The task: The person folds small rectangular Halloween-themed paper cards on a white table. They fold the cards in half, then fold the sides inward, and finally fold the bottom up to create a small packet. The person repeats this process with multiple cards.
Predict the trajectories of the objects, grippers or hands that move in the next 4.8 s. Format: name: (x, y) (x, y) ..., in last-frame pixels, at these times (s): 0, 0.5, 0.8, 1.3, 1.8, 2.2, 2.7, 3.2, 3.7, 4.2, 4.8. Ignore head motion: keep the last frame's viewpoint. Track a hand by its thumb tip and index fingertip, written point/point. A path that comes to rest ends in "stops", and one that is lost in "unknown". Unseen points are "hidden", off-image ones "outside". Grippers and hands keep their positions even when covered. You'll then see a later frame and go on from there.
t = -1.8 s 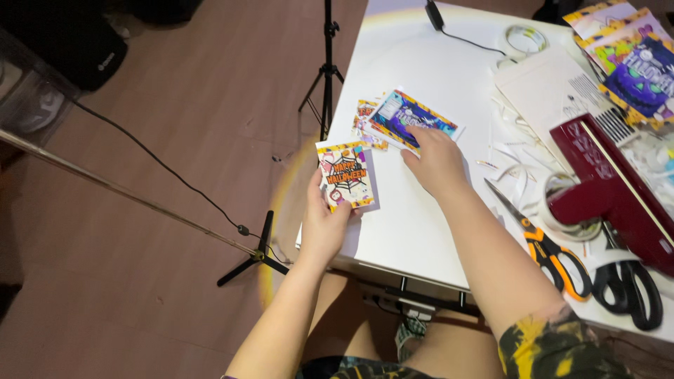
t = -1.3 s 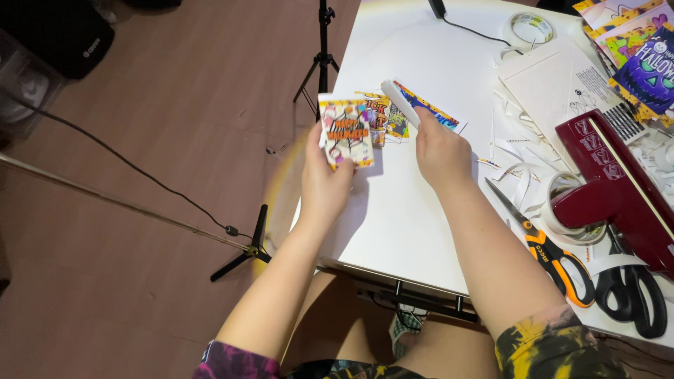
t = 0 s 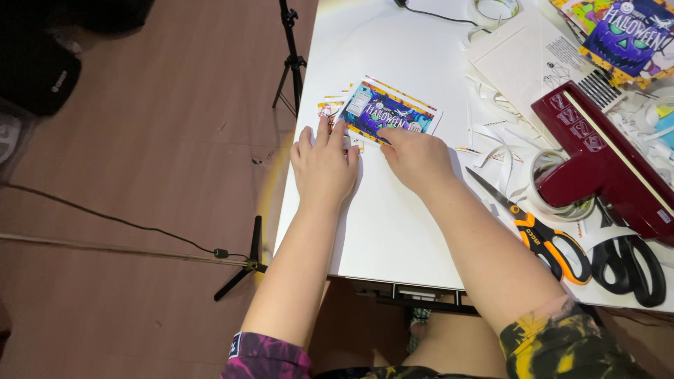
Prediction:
blue and purple Halloween card: (388, 116) (391, 119) (409, 131) (388, 244) (389, 256) (391, 258) (407, 257) (404, 233) (400, 237) stops
left hand: (354, 148)/(341, 124) (353, 148)/(331, 113) (325, 142)/(314, 113) (369, 255)/(368, 217) (370, 295)/(362, 256) (372, 296)/(362, 252) (376, 270)/(358, 219) (380, 275)/(387, 240) (375, 251)/(372, 231) (368, 240)/(372, 229) (367, 247)/(372, 234)
right hand: (386, 148)/(383, 135) (393, 138)/(384, 123) (452, 138)/(432, 134) (420, 257)/(411, 258) (383, 314)/(404, 242) (396, 293)/(398, 254) (411, 260)/(453, 210) (434, 272)/(431, 275) (425, 255)/(423, 234) (417, 239)/(411, 233) (417, 244)/(410, 238)

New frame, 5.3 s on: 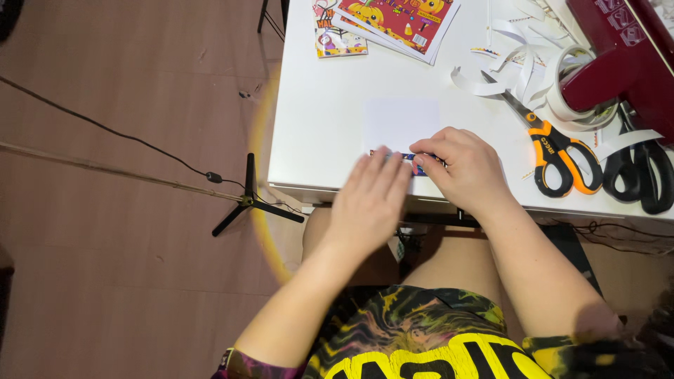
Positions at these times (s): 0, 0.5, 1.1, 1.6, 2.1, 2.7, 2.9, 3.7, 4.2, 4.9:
blue and purple Halloween card: (402, 138) (402, 138) (405, 138) (403, 138) (404, 138) (411, 155) (402, 174) (471, 240) (449, 214) (422, 165)
left hand: (400, 187)/(409, 165) (411, 196)/(414, 164) (398, 196)/(413, 164) (357, 200)/(373, 169) (358, 204)/(373, 170) (377, 196)/(380, 180) (418, 216)/(423, 211) (311, 172)/(313, 168) (402, 204)/(403, 180) (405, 189)/(401, 176)
right hand: (419, 156)/(415, 149) (418, 154)/(414, 149) (426, 190)/(423, 169) (423, 190)/(424, 168) (412, 197)/(415, 175) (423, 210)/(431, 178) (428, 212)/(426, 205) (543, 211)/(526, 202) (494, 216)/(505, 198) (458, 180)/(493, 152)

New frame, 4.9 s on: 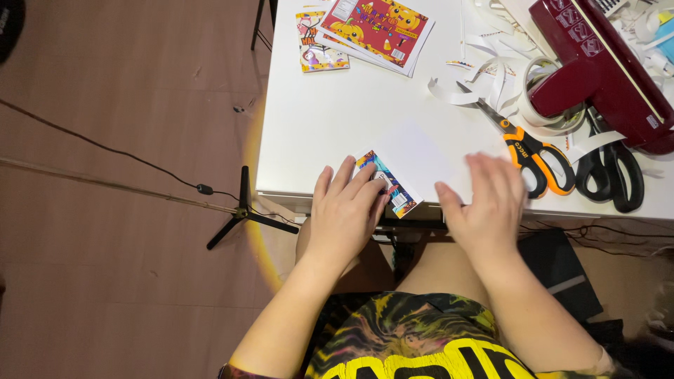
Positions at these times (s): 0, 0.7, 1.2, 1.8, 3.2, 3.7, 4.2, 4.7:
left hand: (387, 194)/(383, 181) (388, 190)/(380, 170) (389, 192)/(380, 172) (389, 191)/(391, 160) (401, 200)/(395, 158) stops
right hand: (437, 184)/(469, 157) (431, 184)/(456, 177) (432, 183)/(418, 171) (421, 197)/(405, 191) (411, 188)/(408, 168) (400, 187)/(400, 146) (410, 184)/(400, 149) (414, 179)/(400, 147)

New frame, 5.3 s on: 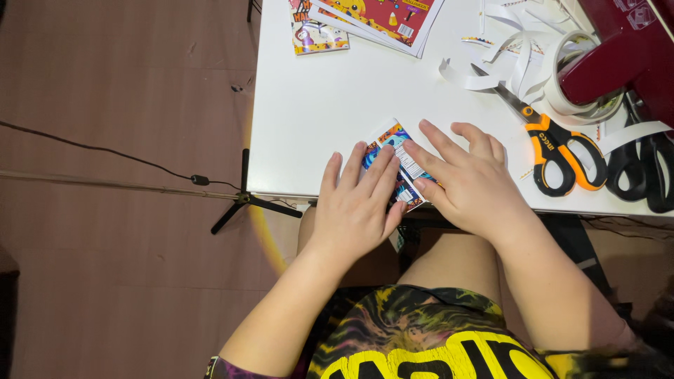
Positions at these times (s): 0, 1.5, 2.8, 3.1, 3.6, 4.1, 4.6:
blue and purple Halloween card: (394, 168) (398, 175) (443, 213) (440, 215) (442, 200) (417, 178) (414, 179)
left hand: (405, 202)/(396, 159) (403, 202)/(395, 162) (405, 222)/(410, 198) (405, 227)/(411, 205) (387, 223)/(405, 205) (402, 213)/(419, 197) (418, 226)/(401, 169)
right hand: (417, 181)/(407, 144) (464, 220)/(445, 184) (490, 214)/(493, 170) (487, 215)/(495, 165) (482, 207)/(492, 182) (442, 190)/(436, 171) (453, 181)/(441, 181)

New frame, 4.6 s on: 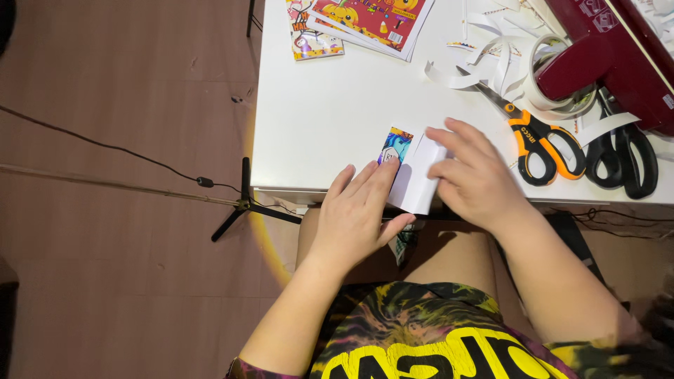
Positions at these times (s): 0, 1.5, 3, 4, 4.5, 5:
blue and purple Halloween card: (408, 171) (405, 150) stops
left hand: (412, 214)/(395, 159) (381, 162)/(388, 155) (396, 170)/(382, 163) (394, 164)/(389, 144) stops
right hand: (443, 172)/(432, 172) (429, 170)/(426, 154) (422, 165)/(433, 159) (432, 143)/(431, 135) stops

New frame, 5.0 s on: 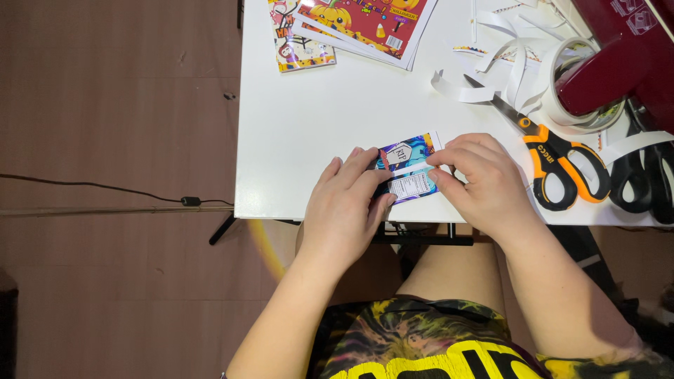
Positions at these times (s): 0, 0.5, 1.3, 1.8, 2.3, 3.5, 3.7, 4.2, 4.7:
blue and purple Halloween card: (404, 171) (405, 170) (405, 171) (405, 170) (408, 170) (418, 180) (417, 178) (408, 177) (410, 184)
left hand: (391, 195)/(388, 176) (388, 192)/(387, 171) (388, 190)/(387, 166) (399, 197)/(387, 161) (395, 197)/(391, 167) (382, 183)/(388, 158) (371, 175)/(377, 151) (404, 202)/(409, 186) (401, 206)/(405, 184)
right hand: (434, 168)/(432, 161) (435, 164)/(435, 153) (438, 166)/(436, 152) (435, 170)/(434, 150) (430, 210)/(425, 194) (435, 205)/(436, 187) (421, 207)/(442, 179) (432, 175)/(430, 159) (413, 149)/(407, 144)

